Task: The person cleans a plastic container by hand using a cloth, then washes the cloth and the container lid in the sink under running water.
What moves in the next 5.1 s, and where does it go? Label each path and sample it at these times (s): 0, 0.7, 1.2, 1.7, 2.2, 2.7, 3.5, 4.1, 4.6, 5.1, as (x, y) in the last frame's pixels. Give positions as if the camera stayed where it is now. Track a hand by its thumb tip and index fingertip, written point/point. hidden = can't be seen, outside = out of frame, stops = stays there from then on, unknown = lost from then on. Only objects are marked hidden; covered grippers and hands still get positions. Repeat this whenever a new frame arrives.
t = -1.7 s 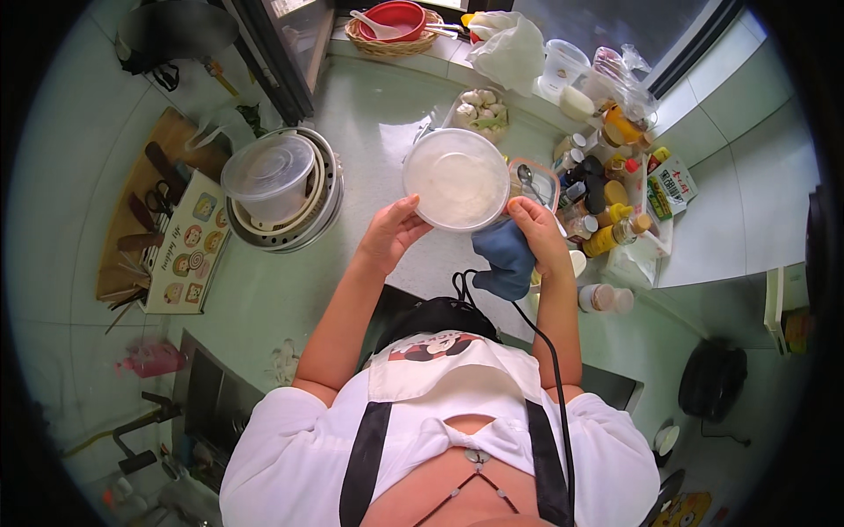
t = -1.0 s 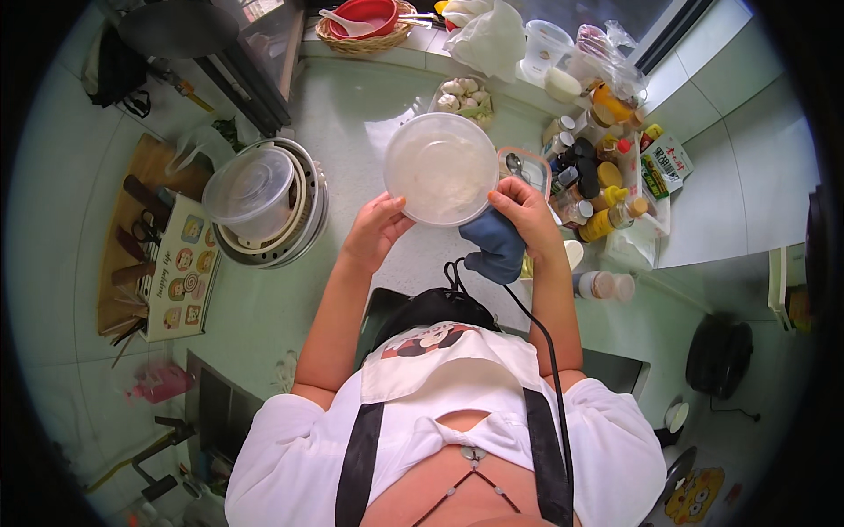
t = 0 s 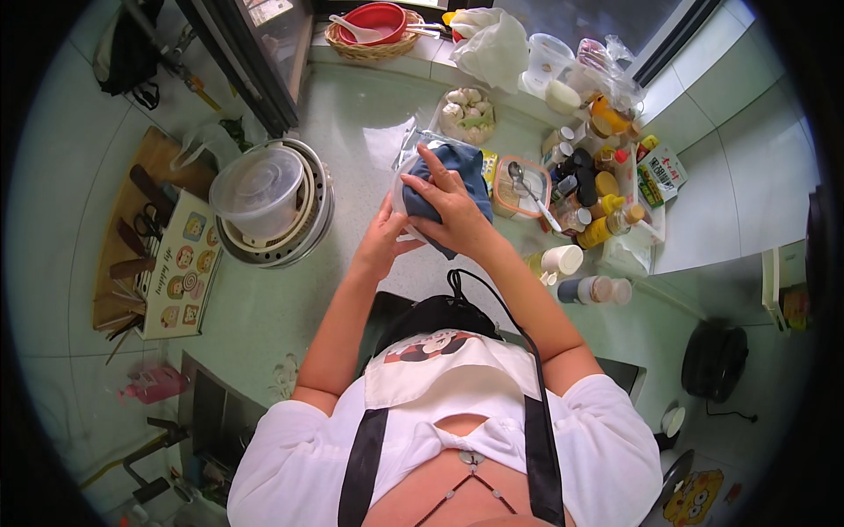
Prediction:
round clear plastic container: (411, 195) (416, 191) (423, 186) (432, 241) (407, 196) (440, 209) (442, 194) (476, 179) (429, 155) (463, 121)
blue cloth: (448, 182) (448, 193) (469, 197) (469, 207) (450, 211) (486, 203) (479, 178) (447, 188) (506, 197) (495, 193)
left hand: (410, 213)/(408, 187) (400, 217)/(388, 190) (396, 211)/(391, 199) (389, 203)/(405, 196) (365, 197)/(367, 192) (386, 202)/(406, 196) (408, 198)/(406, 191) (434, 197)/(434, 185) (396, 167)/(398, 161) (424, 127)/(426, 126)
right hand: (418, 218)/(407, 177) (445, 186)/(453, 161) (467, 191)/(472, 164) (471, 204)/(453, 180) (446, 197)/(460, 177) (483, 198)/(481, 170) (478, 202)/(482, 169) (450, 197)/(442, 172) (501, 181)/(507, 162) (502, 147)/(491, 153)

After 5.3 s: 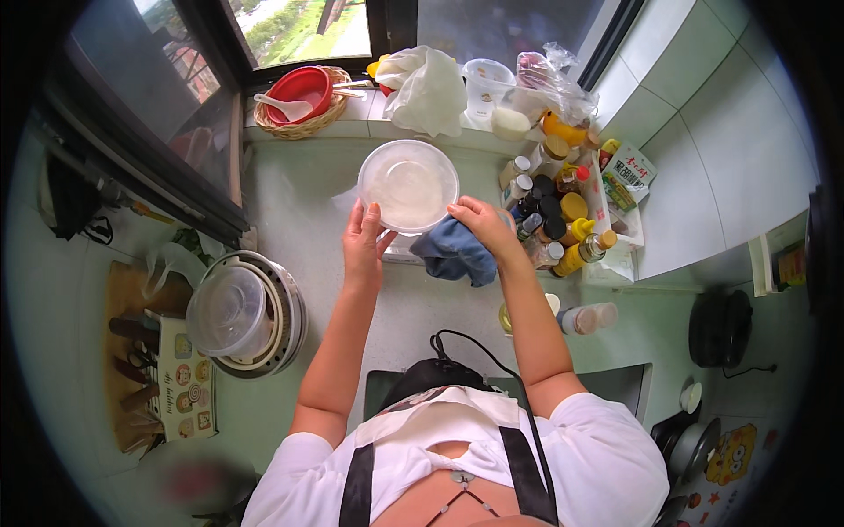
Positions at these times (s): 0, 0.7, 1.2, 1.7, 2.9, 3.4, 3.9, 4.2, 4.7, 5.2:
round clear plastic container: (407, 187) (446, 133) (511, 54) (492, 67) (492, 67) (492, 67) (492, 67) (492, 67) hidden hidden
blue cloth: (454, 250) (478, 207) (506, 113) (496, 120) (381, 376) (336, 496) outside (273, 521) (260, 520) outside
left hand: (374, 205)/(372, 195) (382, 164)/(388, 160) (391, 168)/(396, 164) (392, 169)/(398, 165) (321, 432)/(321, 419) outside outside outside outside outside
right hand: (451, 206)/(446, 212) (484, 160)/(478, 165) (521, 80)/(515, 83) (511, 84)/(498, 86) (369, 334)/(340, 344) (319, 486)/(310, 494) outside (254, 517)/(255, 515) (235, 510)/(242, 510) (199, 499)/(187, 495)

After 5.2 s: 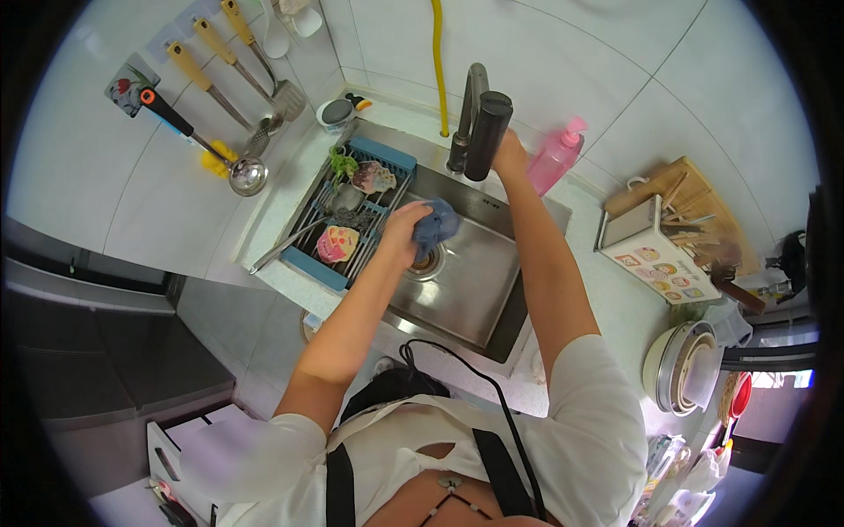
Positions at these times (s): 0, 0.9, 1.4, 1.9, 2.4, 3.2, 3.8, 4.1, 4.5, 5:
blue cloth: (435, 225) (453, 228) (462, 228) (472, 221) (466, 219) (461, 238) (454, 221) (448, 218) (463, 219) (473, 214)
left hand: (428, 210)/(434, 203) (433, 200)/(445, 200) (446, 201)/(464, 209) (473, 199)/(486, 206) (454, 211)/(451, 205) (439, 185)/(443, 186) (461, 185)/(466, 187) (458, 196)/(472, 186) (438, 182)/(443, 174) (445, 181)/(468, 186)
right hand: (491, 141)/(497, 124) (487, 206)/(476, 205) (490, 198)/(486, 196) (465, 213)/(481, 205) (503, 207)/(508, 211) (507, 216)/(517, 208) (449, 244)/(470, 214) (438, 238)/(459, 214) (482, 233)/(492, 222) (495, 209)/(510, 193)

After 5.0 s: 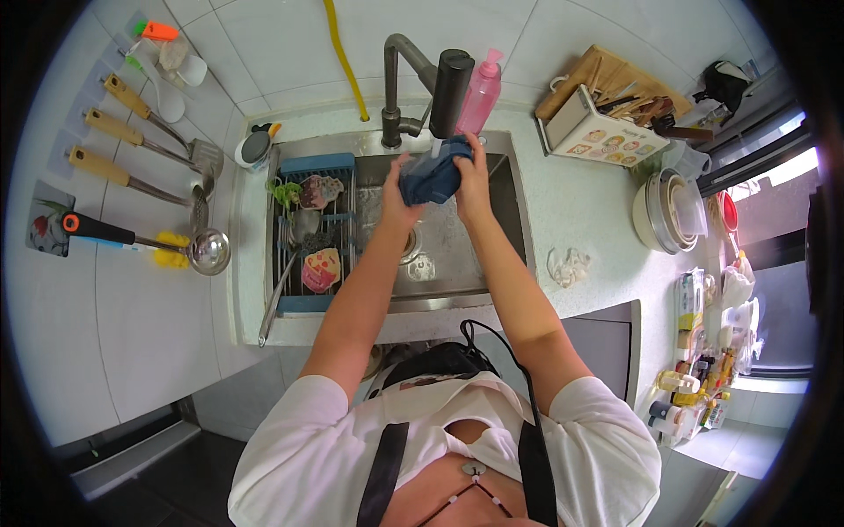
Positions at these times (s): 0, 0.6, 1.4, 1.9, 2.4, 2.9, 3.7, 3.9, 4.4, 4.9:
blue cloth: (434, 174) (427, 166) (430, 196) (422, 188) (415, 190) (424, 189) (424, 198) (420, 187) (440, 192) (432, 176)
left hand: (393, 158)/(414, 152) (413, 149)/(426, 154) (408, 146)/(412, 151) (401, 143)/(409, 152) (378, 135)/(389, 146) (374, 157)/(384, 167) (399, 160)/(420, 167) (402, 157)/(421, 163) (396, 194)/(391, 197) (397, 149)/(419, 153)
right hand: (454, 159)/(459, 139) (423, 160)/(428, 154) (449, 178)/(448, 167) (423, 207)/(423, 191) (440, 190)/(438, 193) (470, 151)/(447, 159) (445, 204)/(449, 205) (435, 190)/(428, 195) (435, 176)/(439, 164) (454, 152)/(453, 144)

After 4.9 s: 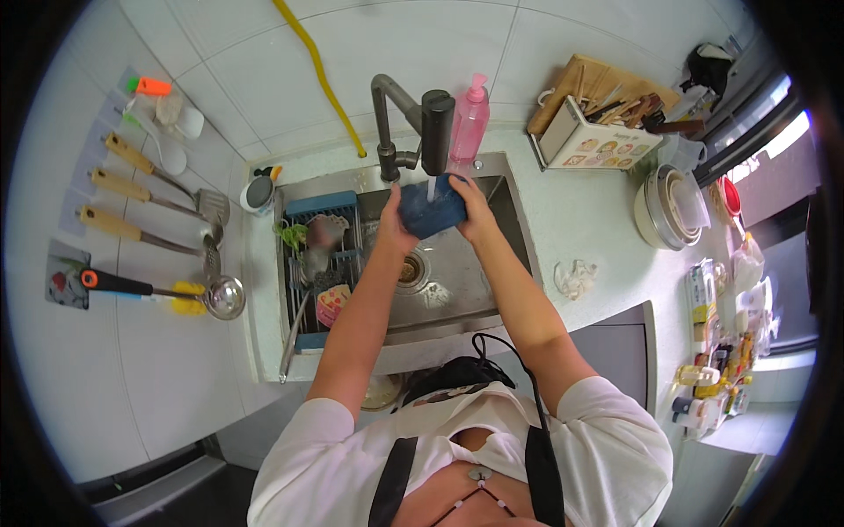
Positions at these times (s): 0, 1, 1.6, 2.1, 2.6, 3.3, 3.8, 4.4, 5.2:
blue cloth: (431, 207) (429, 229) (429, 219) (419, 218) (432, 211) (439, 228) (431, 207) (423, 224) (413, 240)
left hand: (395, 185)/(417, 186) (416, 191)/(429, 193) (378, 188)/(382, 206) (384, 192)/(388, 194) (398, 195)/(418, 188) (410, 201)/(424, 210) (376, 200)/(394, 205) (394, 207)/(413, 202) (383, 226)/(403, 220)
right hand: (450, 182)/(449, 173) (430, 181)/(434, 179) (457, 204)/(456, 188) (455, 196)/(454, 187) (450, 187)/(454, 172) (448, 194)/(459, 194) (453, 191)/(449, 181) (453, 181)/(452, 182) (421, 155)/(421, 147)

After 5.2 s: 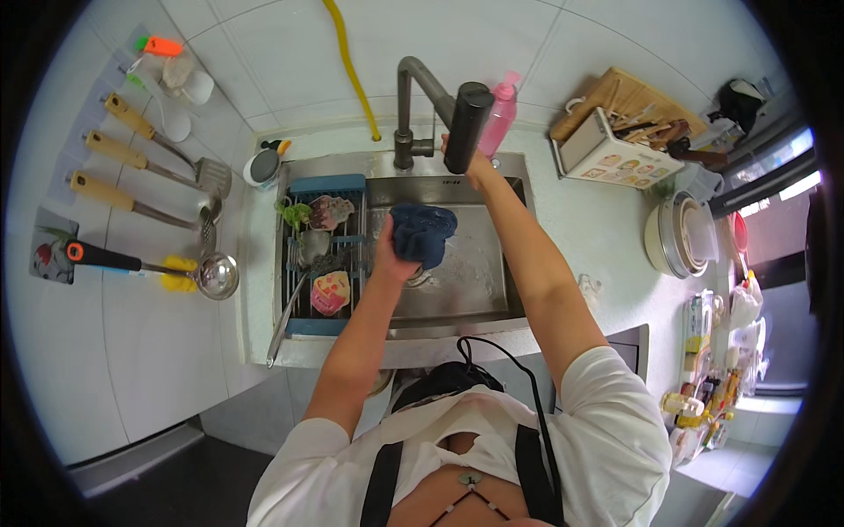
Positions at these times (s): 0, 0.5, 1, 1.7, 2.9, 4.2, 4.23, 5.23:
blue cloth: (422, 233) (435, 245) (432, 276) (542, 235) (579, 224) (567, 216) stops
pink soap pump bottle: (498, 117) (498, 117) (507, 134) (597, 234) (610, 230) stops
left hand: (393, 215)/(414, 212) (421, 236)/(430, 230) (424, 278)/(430, 263) (525, 230)/(540, 218) (560, 199)/(582, 198) (547, 193)/(569, 194) stops
right hand: (440, 146)/(441, 138) (515, 111)/(526, 89) (518, 108)/(514, 94) (609, 204)/(610, 196) (616, 190)/(605, 179) (611, 187)/(603, 174) (611, 185)/(603, 173) (617, 192)/(607, 178)

